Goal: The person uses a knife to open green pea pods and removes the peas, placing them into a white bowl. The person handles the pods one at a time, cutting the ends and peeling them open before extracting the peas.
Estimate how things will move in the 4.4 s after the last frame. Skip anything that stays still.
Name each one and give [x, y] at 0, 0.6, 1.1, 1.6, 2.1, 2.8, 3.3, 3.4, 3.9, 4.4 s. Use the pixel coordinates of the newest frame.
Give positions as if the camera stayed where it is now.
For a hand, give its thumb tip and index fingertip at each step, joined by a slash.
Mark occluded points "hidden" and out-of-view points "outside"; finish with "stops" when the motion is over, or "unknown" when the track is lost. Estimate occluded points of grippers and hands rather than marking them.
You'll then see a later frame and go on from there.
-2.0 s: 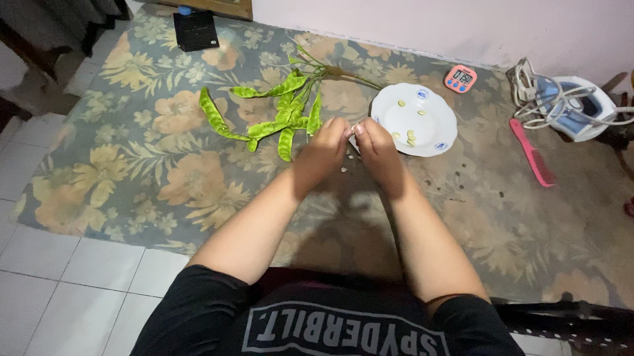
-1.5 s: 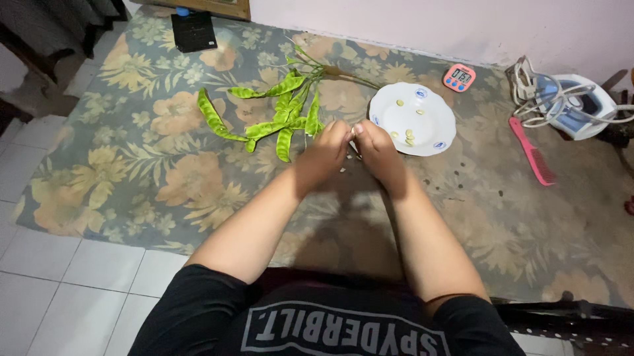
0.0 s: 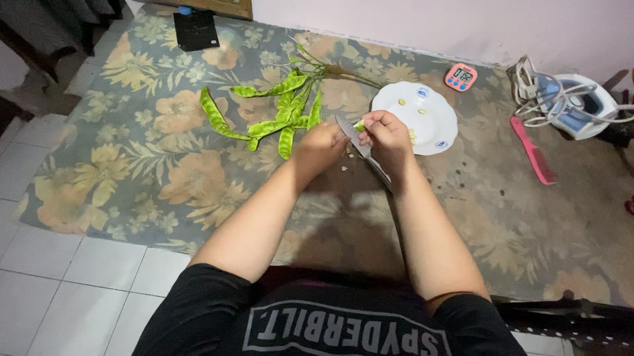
left hand: [349, 141]/[342, 139] [347, 124]/[355, 123] [354, 132]/[360, 128] [347, 129]/[348, 115] [351, 134]/[356, 119] [357, 138]/[361, 125] [352, 130]/[357, 117] [350, 127]/[354, 116] [345, 127]/[348, 114] [356, 131]/[357, 128]
right hand: [370, 120]/[365, 121] [357, 130]/[358, 129] [358, 129]/[362, 128] [364, 123]/[358, 122] [360, 127]/[355, 125] [357, 132]/[357, 134] [364, 125]/[360, 129] [361, 126]/[360, 128] stops

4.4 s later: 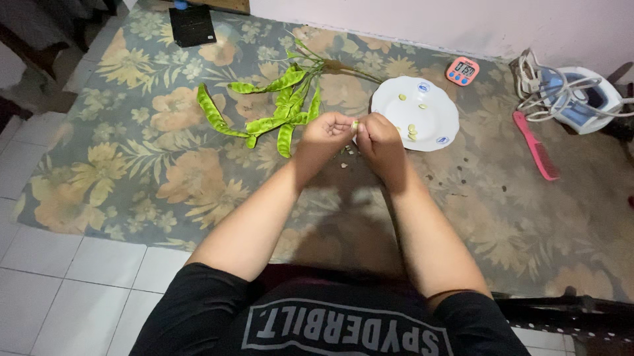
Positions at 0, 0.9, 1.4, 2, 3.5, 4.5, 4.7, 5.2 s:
pale green bean seed: [355, 126] [344, 124] [347, 128] [356, 121] [356, 124] [345, 112] [358, 117] [421, 107]
left hand: [356, 126]/[357, 122] [340, 125]/[341, 117] [342, 125]/[342, 124] [354, 126]/[356, 116] [355, 124]/[360, 117] [337, 118]/[342, 100] [350, 127]/[351, 104] [322, 125]/[320, 125]
right hand: [358, 125]/[357, 127] [352, 129]/[358, 133] [362, 127]/[351, 118] [364, 118]/[359, 122] [359, 124]/[361, 132] [363, 120]/[353, 120] [370, 117]/[357, 114] [429, 118]/[427, 109]

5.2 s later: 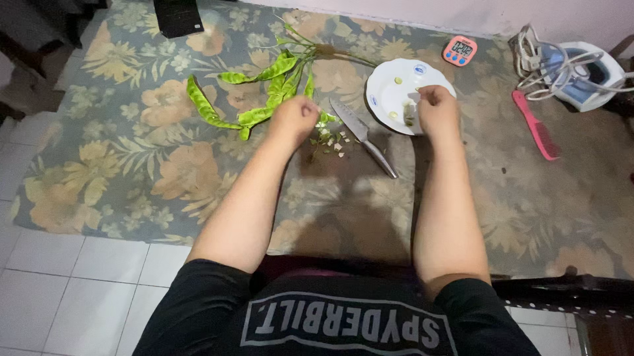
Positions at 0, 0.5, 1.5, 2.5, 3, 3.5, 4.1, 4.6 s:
pale green bean seed: [416, 91] hidden hidden [383, 98] [383, 98] [383, 98] [383, 98] hidden
left hand: [314, 114]/[312, 114] [312, 146]/[309, 142] [304, 84]/[306, 86] [327, 99]/[330, 106] [333, 105]/[329, 105] [328, 101]/[323, 106] [329, 100]/[317, 108] [316, 101]/[311, 92]
right hand: [425, 102]/[423, 92] [388, 96]/[388, 93] [363, 108]/[360, 106] [337, 118]/[334, 124] [335, 116]/[340, 133] [333, 111]/[347, 122] [339, 111]/[350, 115] [363, 102]/[371, 104]

